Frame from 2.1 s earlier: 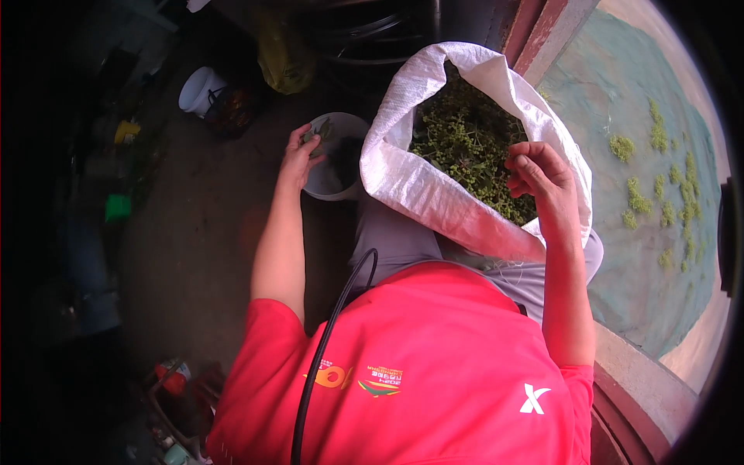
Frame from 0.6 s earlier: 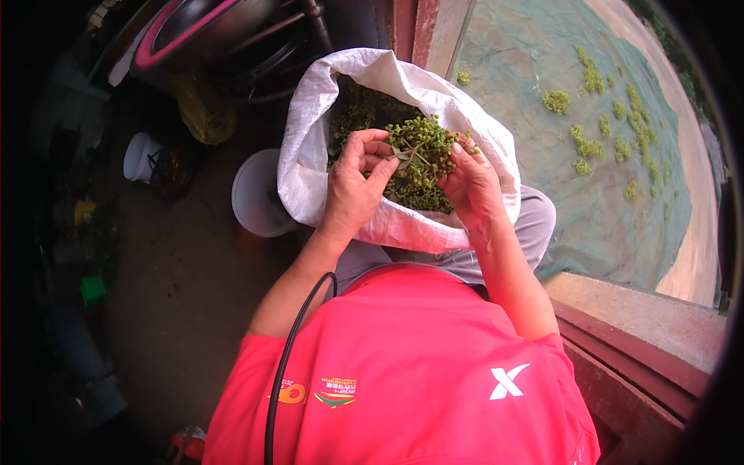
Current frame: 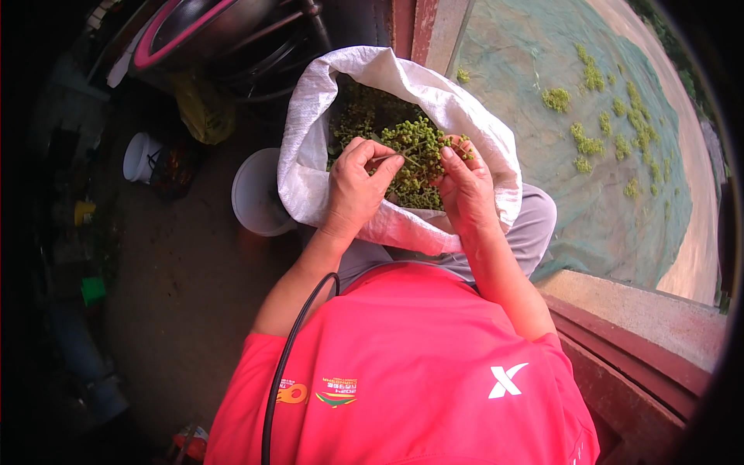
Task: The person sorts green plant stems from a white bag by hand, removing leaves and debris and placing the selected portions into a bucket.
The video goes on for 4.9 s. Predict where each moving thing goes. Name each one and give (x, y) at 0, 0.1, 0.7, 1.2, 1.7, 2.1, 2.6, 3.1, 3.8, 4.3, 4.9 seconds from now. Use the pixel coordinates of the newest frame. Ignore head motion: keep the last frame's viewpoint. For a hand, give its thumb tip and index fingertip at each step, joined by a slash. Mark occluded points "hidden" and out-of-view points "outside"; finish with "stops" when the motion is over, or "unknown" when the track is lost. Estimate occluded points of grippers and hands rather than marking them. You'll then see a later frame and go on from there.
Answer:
green peppercorn cluster: (421, 149) (420, 150) (418, 157) (421, 153) (417, 156) (417, 156) (426, 153) (428, 151) (429, 158) (423, 158) (477, 130)
left hand: (398, 160)/(389, 158) (397, 165)/(389, 163) (378, 158)/(373, 162) (403, 167)/(398, 161) (392, 168)/(391, 166) (389, 164)/(384, 163) (402, 168)/(412, 163) (404, 173)/(414, 159) (399, 178)/(402, 171) (383, 177)/(386, 170) (307, 179)/(308, 176)
right hand: (447, 150)/(445, 139) (447, 152)/(446, 141) (453, 148)/(452, 142) (446, 152)/(447, 144) (446, 152)/(445, 146) (445, 152)/(446, 146) (458, 148)/(456, 140) (453, 152)/(451, 143) (453, 154)/(452, 145) (450, 152)/(448, 144) (521, 112)/(516, 102)

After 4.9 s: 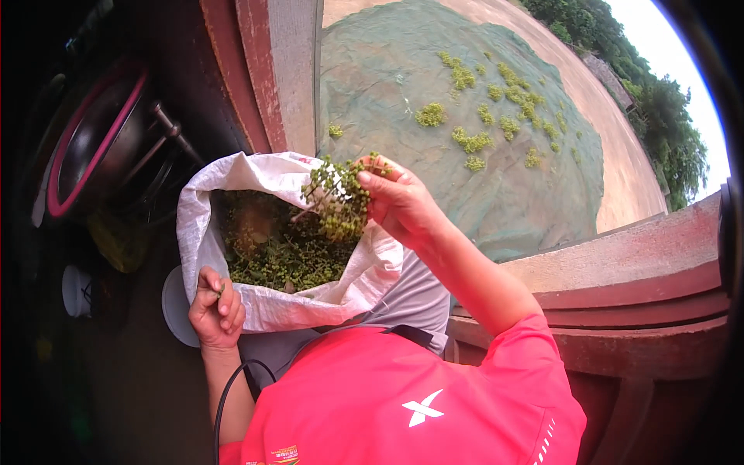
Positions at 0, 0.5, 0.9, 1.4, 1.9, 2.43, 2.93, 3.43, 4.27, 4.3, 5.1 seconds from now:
green peppercorn cluster: hidden hidden hidden hidden (287, 259) (299, 256) (296, 240) (301, 243) (285, 280) (285, 279) (335, 221)
single green leaf: hidden hidden hidden hidden hidden (282, 226) (283, 194) (265, 220) (235, 216) (230, 216) (226, 234)
left hand: (212, 289)/(213, 287) (141, 300)/(142, 295) (173, 293)/(171, 289) (151, 276)/(148, 270) (237, 257)/(237, 246) (279, 294)/(263, 270) (268, 248)/(251, 232) (283, 236)/(283, 230) (256, 229)/(254, 229) (251, 228)/(249, 229) (243, 239)/(244, 243)
right hand: (374, 161)/(369, 152) (470, 142)/(462, 138) (419, 180)/(401, 178) (288, 263)/(271, 252) (303, 265)/(301, 254) (316, 212)/(317, 209) (337, 205)/(328, 205) (347, 200)/(351, 171) (301, 254)/(305, 244) (303, 253)/(306, 244) (345, 209)/(335, 198)

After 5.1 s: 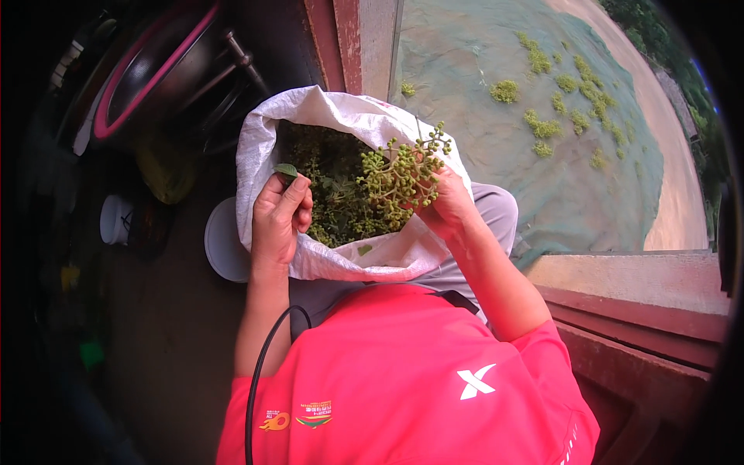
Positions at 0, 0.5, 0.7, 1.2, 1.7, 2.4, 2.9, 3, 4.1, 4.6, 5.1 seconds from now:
green peppercorn cluster: (402, 174) (504, 100) (651, 78) hidden hidden hidden hidden hidden hidden hidden hidden
single green leaf: (286, 171) (279, 180) (274, 177) (209, 195) hidden hidden hidden hidden hidden hidden hidden
leafy green sprig: hidden hidden hidden (345, 186) (337, 194) (351, 194) (357, 205) (360, 207) (347, 216) (345, 225) (284, 202)
left hand: (304, 178)/(303, 182) (289, 186)/(290, 190) (285, 185)/(287, 189) (214, 197)/(224, 191) (229, 231)/(215, 228) (341, 204)/(339, 188) (353, 209)/(345, 205) (360, 212)/(352, 212) (342, 213)/(343, 203) (337, 201)/(340, 198) (268, 194)/(276, 188)
right hand: (414, 164)/(404, 151) (545, 97)/(540, 92) (664, 120)/(666, 128) (490, 136)/(476, 135) (360, 203)/(350, 189) (370, 198)/(371, 182) (380, 208)/(382, 190) (380, 201)/(381, 186) (368, 203)/(358, 191) (367, 200)/(370, 190) (390, 214)/(392, 200)

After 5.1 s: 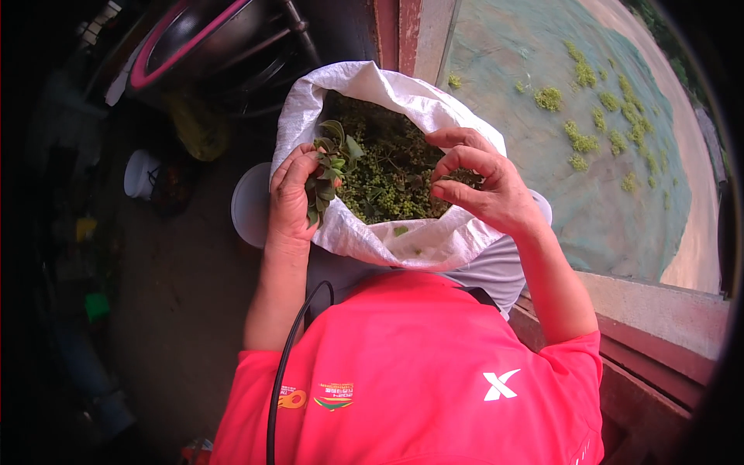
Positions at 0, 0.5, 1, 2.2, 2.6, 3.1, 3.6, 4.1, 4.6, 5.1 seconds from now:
leafy green sprig: (329, 166) (259, 192) hidden hidden hidden hidden hidden hidden hidden hidden
small green peppercorn sprig: (443, 198) (451, 189) (527, 151) hidden hidden hidden hidden hidden hidden hidden
green peppercorn cluster: hidden hidden hidden hidden hidden (408, 169) (426, 168) (414, 164) (392, 155) (398, 163)
left hand: (315, 156)/(324, 151) (237, 184)/(227, 184) (328, 188)/(324, 178) (332, 192)/(319, 180) (329, 190)/(314, 179) (330, 191)/(317, 183) (276, 155)/(270, 140) (409, 183)/(402, 145) (369, 165)/(372, 157) (373, 170)/(372, 152)
right hand: (437, 193)/(442, 180) (453, 187)/(457, 180) (568, 131)/(557, 129) (409, 166)/(404, 127) (426, 160)/(416, 138) (428, 182)/(423, 169) (450, 190)/(447, 172) (430, 187)/(425, 159) (430, 164)/(430, 143) (420, 168)/(427, 163)

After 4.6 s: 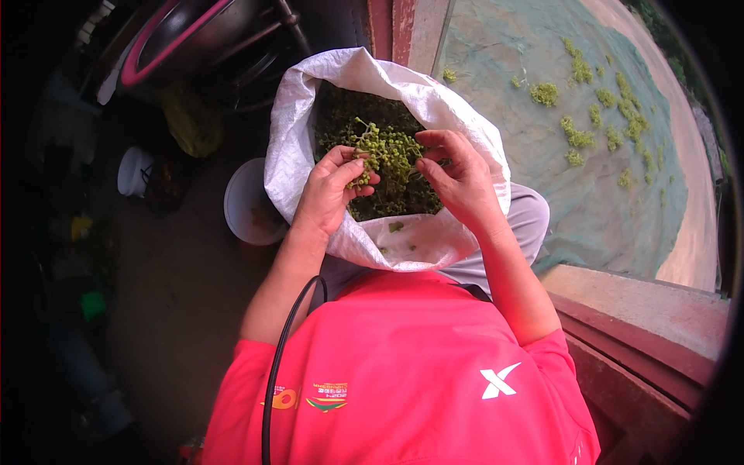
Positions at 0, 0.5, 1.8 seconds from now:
green peppercorn cluster: (384, 152) (389, 161) (399, 162)
left hand: (359, 163)/(363, 155) (363, 168)/(362, 149) (381, 174)/(380, 162)
right hand: (423, 162)/(423, 140) (412, 165)/(419, 160) (422, 150)/(419, 144)

